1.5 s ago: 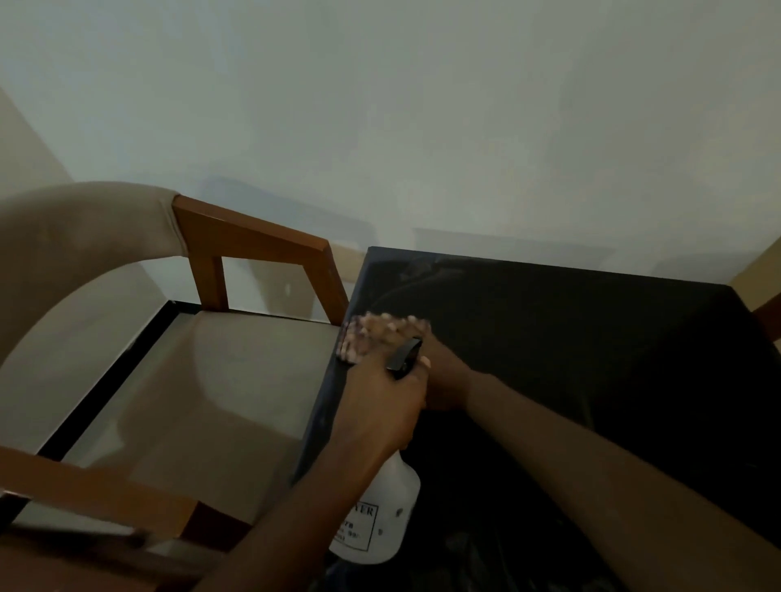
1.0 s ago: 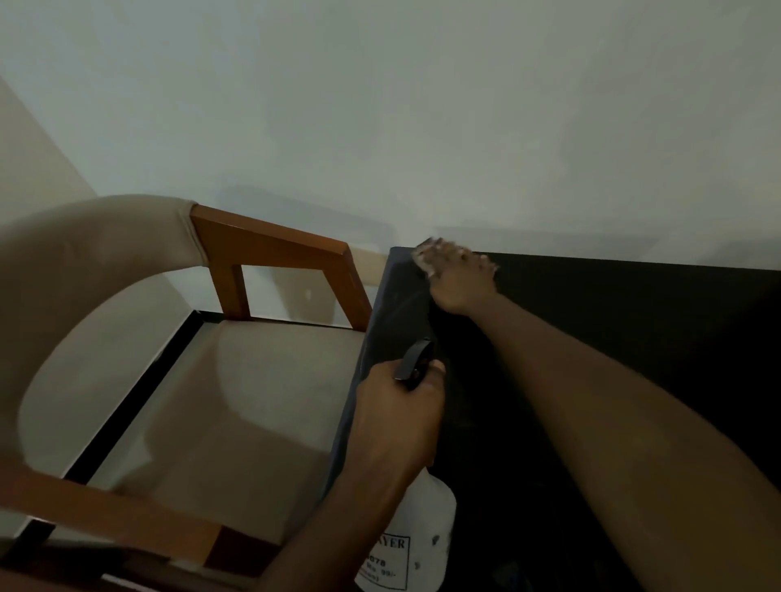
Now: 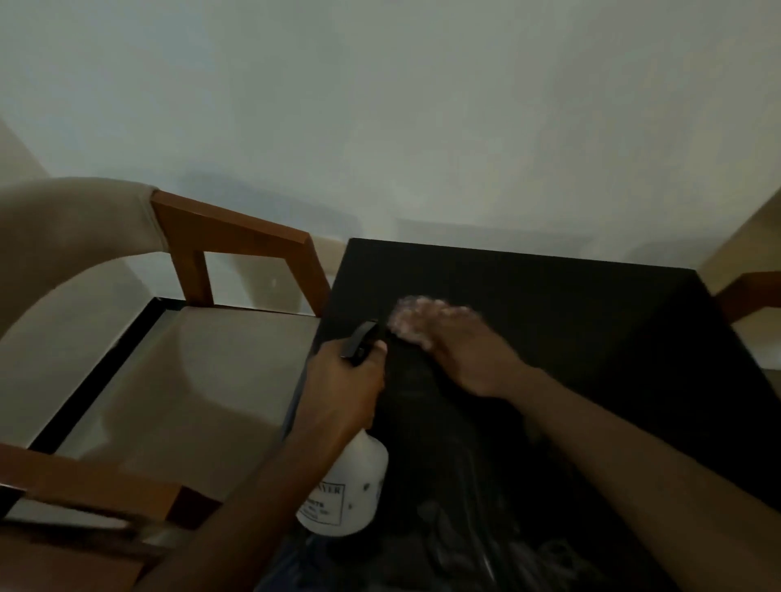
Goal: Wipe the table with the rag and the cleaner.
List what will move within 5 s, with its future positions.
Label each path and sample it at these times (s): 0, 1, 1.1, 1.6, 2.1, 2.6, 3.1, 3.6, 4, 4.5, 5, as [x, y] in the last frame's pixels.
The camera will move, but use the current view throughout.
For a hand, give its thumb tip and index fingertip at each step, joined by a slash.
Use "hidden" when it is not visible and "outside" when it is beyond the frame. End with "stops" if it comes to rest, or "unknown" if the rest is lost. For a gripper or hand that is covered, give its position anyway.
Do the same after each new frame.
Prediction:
white spray bottle with black nozzle: [347, 470] outside outside outside outside outside outside outside outside outside outside
checkered rag: [425, 317] [777, 568] outside outside [618, 494] [555, 369] outside outside [679, 411] [437, 538] [360, 436]
left hand: [377, 340]/[384, 366] outside outside [744, 566]/[738, 591] [612, 518]/[597, 544] [583, 505]/[569, 530] [532, 513]/[534, 548] [447, 560]/outside [422, 544]/outside [405, 531]/[415, 577] [386, 514]/[391, 567]
right hand: [427, 342]/[412, 314] outside/[718, 548] outside outside [607, 554]/[570, 492] [547, 401]/[533, 358] outside outside [656, 421]/[663, 389] outside/[380, 571] [361, 485]/[343, 431]

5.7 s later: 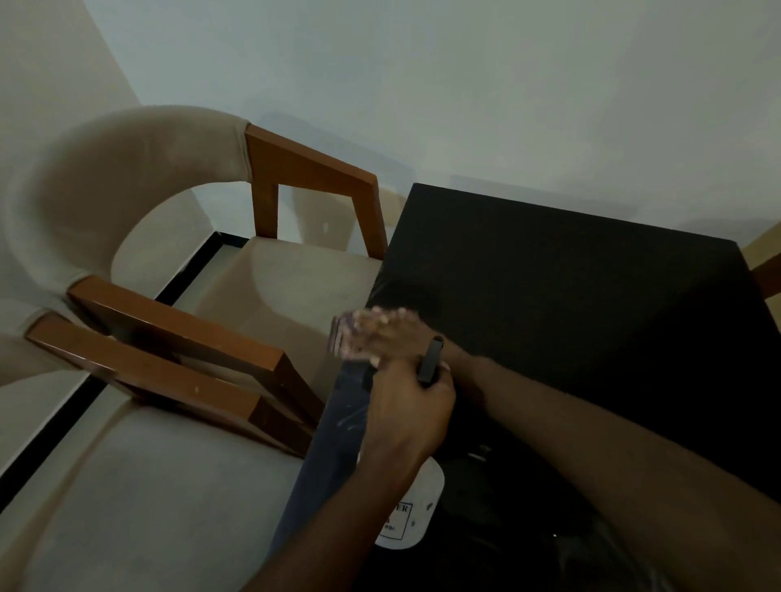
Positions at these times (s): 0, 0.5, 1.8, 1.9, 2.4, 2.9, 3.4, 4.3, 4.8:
white spray bottle with black nozzle: [412, 491] [410, 488] outside outside outside outside outside outside outside
checkered rag: [366, 333] [389, 255] [647, 455] [582, 468] [543, 496] [429, 584] outside [292, 494] outside
left hand: [438, 367]/[442, 390] [436, 358]/[434, 388] outside outside outside outside outside outside outside
right hand: [388, 347]/[380, 322] [388, 272]/[381, 241] [617, 487]/[632, 436] [560, 510]/[571, 452] [559, 543]/[538, 475] outside outside [315, 531]/[286, 481] outside

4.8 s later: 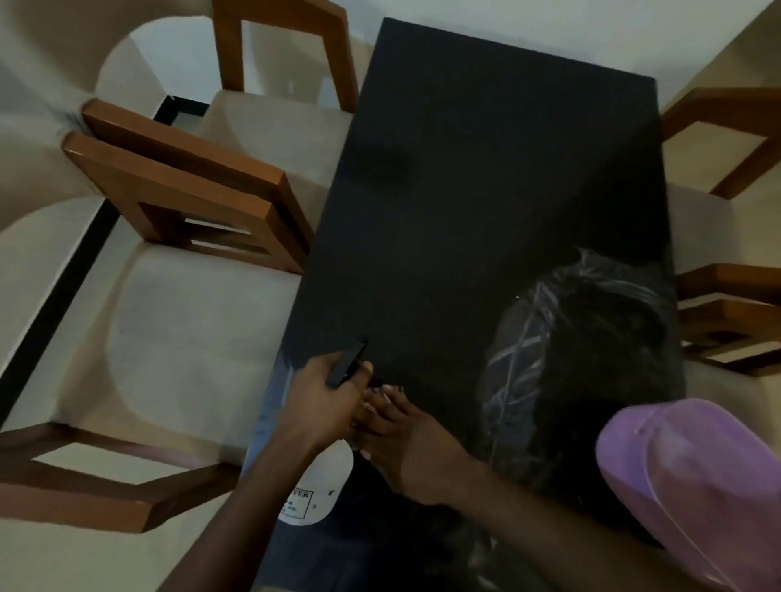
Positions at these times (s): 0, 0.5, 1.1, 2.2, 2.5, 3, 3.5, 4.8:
white spray bottle with black nozzle: [318, 474] [401, 542] outside outside outside outside outside outside
checkered rag: [376, 409] [497, 311] [494, 403] [399, 511] [452, 520] [342, 568] [417, 335] [287, 555]
left hand: [366, 361]/[368, 384] [468, 426]/[454, 452] [471, 540]/[465, 576] outside [361, 584]/outside [314, 550]/[310, 586] [282, 534]/[275, 572] [226, 530]/[225, 560]
right hand: [367, 450]/[346, 418] [490, 347]/[490, 299] [505, 440]/[487, 392] [401, 570]/[378, 513] [478, 549]/[443, 515] outside/[326, 577] [402, 369]/[405, 328] outside/[269, 566]

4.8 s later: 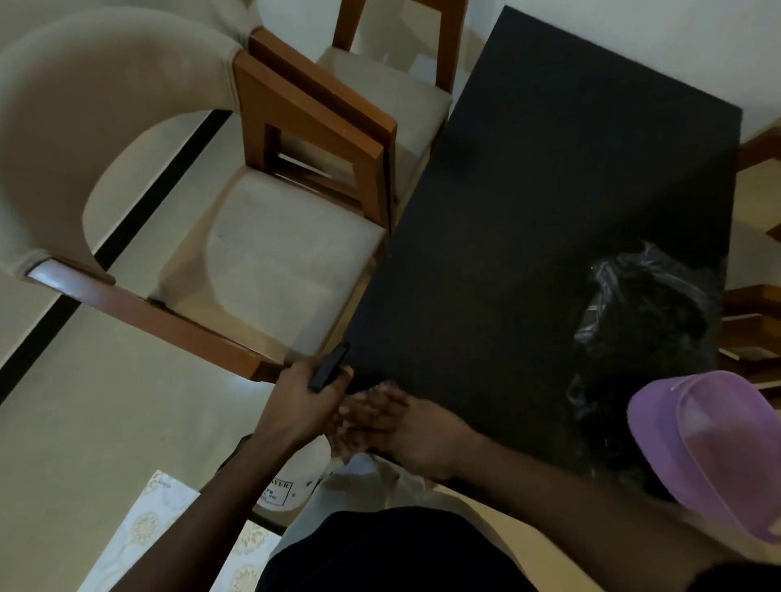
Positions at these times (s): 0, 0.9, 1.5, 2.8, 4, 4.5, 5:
white spray bottle with black nozzle: [297, 466] [322, 455] [425, 466] outside [711, 420] [585, 353] [430, 333]
checkered rag: [365, 416] [380, 439] [512, 472] outside [754, 482] [647, 382] [490, 327]
pink plastic basket: [710, 449] [710, 449] [710, 449] [710, 449] [715, 441] [599, 352] [451, 318]
left hand: [346, 367]/[342, 388] [378, 360]/[371, 383] [494, 390]/[484, 404] outside [701, 383]/[705, 382] [544, 332]/[556, 324] [392, 338]/[392, 330]
right hand: [383, 448]/[350, 421] [402, 475]/[367, 448] [522, 516]/[502, 472] outside outside [695, 383]/[689, 375] [529, 304]/[516, 295]

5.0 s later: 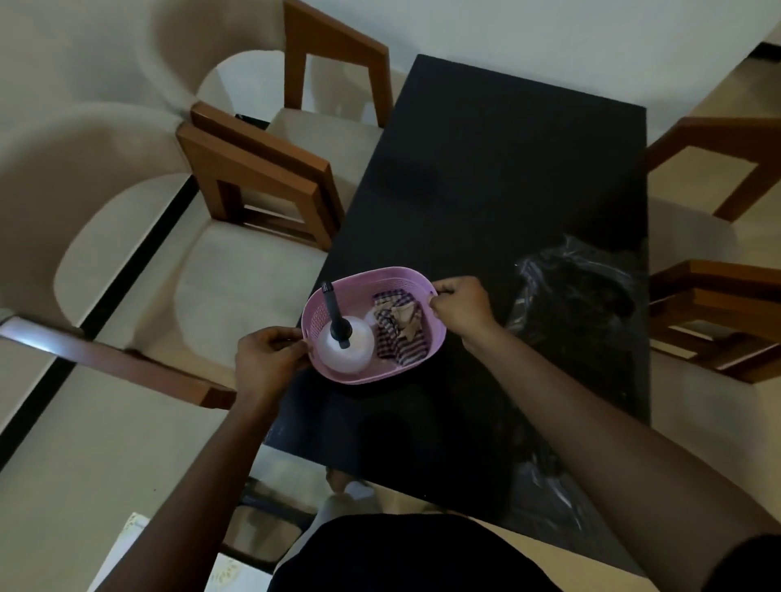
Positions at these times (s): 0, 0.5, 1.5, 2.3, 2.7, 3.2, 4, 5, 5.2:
white spray bottle with black nozzle: [344, 338] [346, 335] [442, 319] [584, 389] [576, 385] [561, 364] [531, 359] [538, 419] [555, 442]
checkered rag: [399, 326] [390, 324] [520, 269] [643, 288] [623, 268] [580, 324] [533, 338] [605, 337] [637, 312]
left hand: [308, 346]/[307, 339] [361, 352]/[326, 283] [469, 287]/[460, 265] [626, 338]/[615, 352] [607, 331]/[600, 343] [587, 312]/[590, 322] [555, 302]/[560, 310] [573, 361]/[567, 374] [599, 389]/[580, 400]
right hand: [434, 300]/[422, 295] [400, 327]/[398, 322] [523, 272]/[514, 265] [647, 306]/[645, 280] [634, 292]/[622, 259] [578, 360]/[560, 326] [523, 380]/[501, 352] [618, 368]/[599, 329] [640, 331]/[630, 298]

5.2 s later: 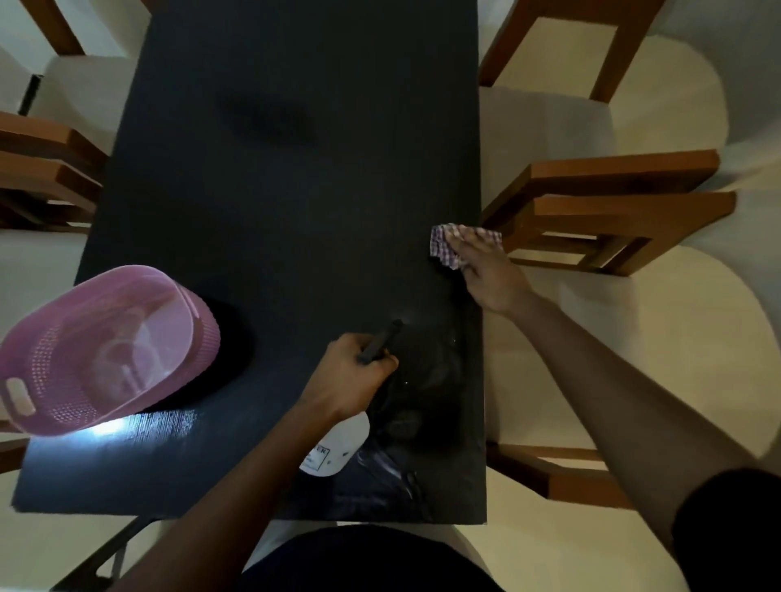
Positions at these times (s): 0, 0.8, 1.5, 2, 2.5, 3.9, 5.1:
white spray bottle with black nozzle: [338, 436] [303, 520] outside outside outside outside outside
checkered rag: [461, 245] [439, 281] [460, 408] [458, 507] [379, 533] [397, 392] [449, 415]
left hand: [390, 359]/[374, 376] [369, 436]/[360, 454] [324, 574]/[318, 589] [318, 565]/[311, 583] [334, 565]/[330, 578] [294, 511]/[294, 525] [301, 510]/[304, 515]
right hand: [466, 266]/[453, 230] [439, 304]/[428, 267] [458, 432]/[458, 389] [462, 541]/[457, 495] [379, 575]/[365, 522] [381, 424]/[385, 380] [465, 451]/[449, 407]

